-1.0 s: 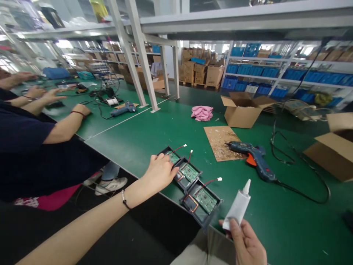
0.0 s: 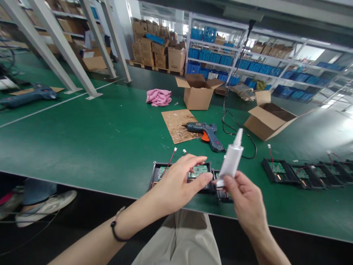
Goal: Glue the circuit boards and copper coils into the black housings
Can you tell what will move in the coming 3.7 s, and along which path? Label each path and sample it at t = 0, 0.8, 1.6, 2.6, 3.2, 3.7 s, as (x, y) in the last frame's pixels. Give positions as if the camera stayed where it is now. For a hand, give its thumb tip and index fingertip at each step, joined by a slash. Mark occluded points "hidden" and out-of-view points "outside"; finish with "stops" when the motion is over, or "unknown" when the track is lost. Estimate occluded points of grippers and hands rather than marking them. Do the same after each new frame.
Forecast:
white glue tube: (231, 160) (130, 124) (146, 125) (160, 132) (172, 114) (172, 114)
blue hot glue gun with orange trigger: (207, 132) (204, 131) (204, 126) (216, 117) (216, 89) (233, 76)
left hand: (210, 174)/(209, 162) (150, 128)/(150, 139) (165, 130)/(168, 134) (166, 138)/(162, 136) (233, 107)/(228, 112) (248, 93)/(237, 98)
right hand: (225, 177)/(219, 177) (209, 143)/(215, 139) (207, 134)/(208, 139) (218, 126)/(218, 134) (221, 103)/(220, 109) (286, 63)/(280, 66)

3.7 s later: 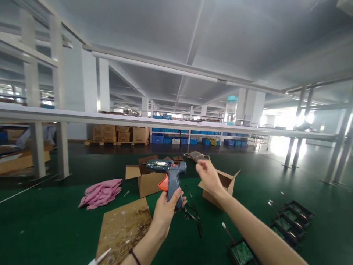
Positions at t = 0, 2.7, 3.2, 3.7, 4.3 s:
blue hot glue gun with orange trigger: (172, 172) hidden (150, 217) (155, 227) (179, 223)
long translucent glue stick: hidden hidden hidden (267, 248) (270, 236)

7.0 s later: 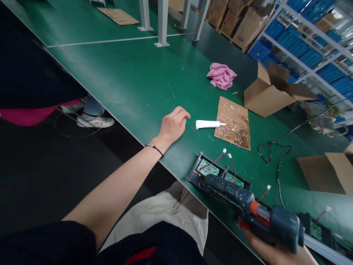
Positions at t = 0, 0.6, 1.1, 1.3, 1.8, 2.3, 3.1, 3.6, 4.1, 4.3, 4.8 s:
blue hot glue gun with orange trigger: (262, 213) (252, 209) (256, 210) (258, 211) (308, 241) (285, 238) (281, 235) (297, 240) outside outside outside
long translucent glue stick: (340, 255) (324, 253) (329, 253) (336, 255) outside outside outside outside outside outside outside

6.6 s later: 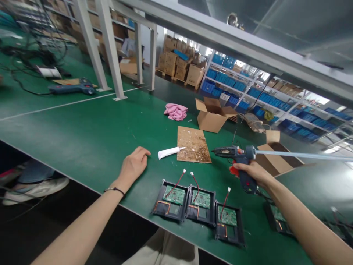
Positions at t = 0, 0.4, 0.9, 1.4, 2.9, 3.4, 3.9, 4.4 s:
white glue tube: (169, 152) (169, 152) (174, 151) (176, 142) (178, 202) (177, 204) (175, 206) (176, 207)
blue hot glue gun with orange trigger: (240, 158) (216, 154) (214, 158) stops
long translucent glue stick: (303, 155) (258, 155) (246, 169) (245, 171) stops
left hand: (145, 156)/(150, 156) (145, 156)/(150, 156) (172, 156)/(172, 150) (179, 146)/(180, 143) (148, 168)/(152, 166) stops
right hand: (234, 166)/(234, 165) (211, 155)/(210, 159) (212, 159)/(214, 167) (208, 160)/(209, 164) (188, 204)/(184, 199) (188, 204)/(183, 200) stops

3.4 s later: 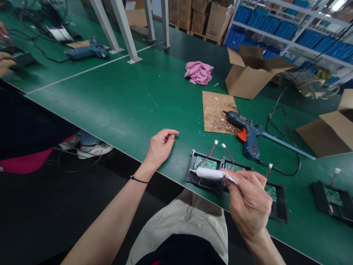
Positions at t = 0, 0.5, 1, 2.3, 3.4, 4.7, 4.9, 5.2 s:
white glue tube: (211, 174) (210, 176) (210, 176) (205, 177) (252, 185) stops
right hand: (226, 177)/(221, 173) (224, 178)/(218, 174) (224, 177)/(220, 175) (221, 177)/(214, 175) (267, 192)/(261, 188) (267, 183)/(260, 182) (266, 184)/(260, 182) (263, 183)/(258, 181)

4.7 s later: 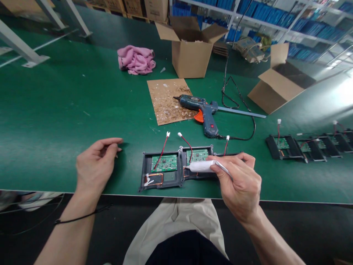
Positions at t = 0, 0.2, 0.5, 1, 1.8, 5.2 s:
white glue tube: (202, 166) (203, 168) (203, 169) (204, 169) (200, 170) (247, 176)
right hand: (215, 163)/(209, 164) (214, 164)/(209, 164) (213, 164)/(208, 163) (214, 162)/(210, 164) (208, 164)/(204, 166) (260, 169)/(253, 170)

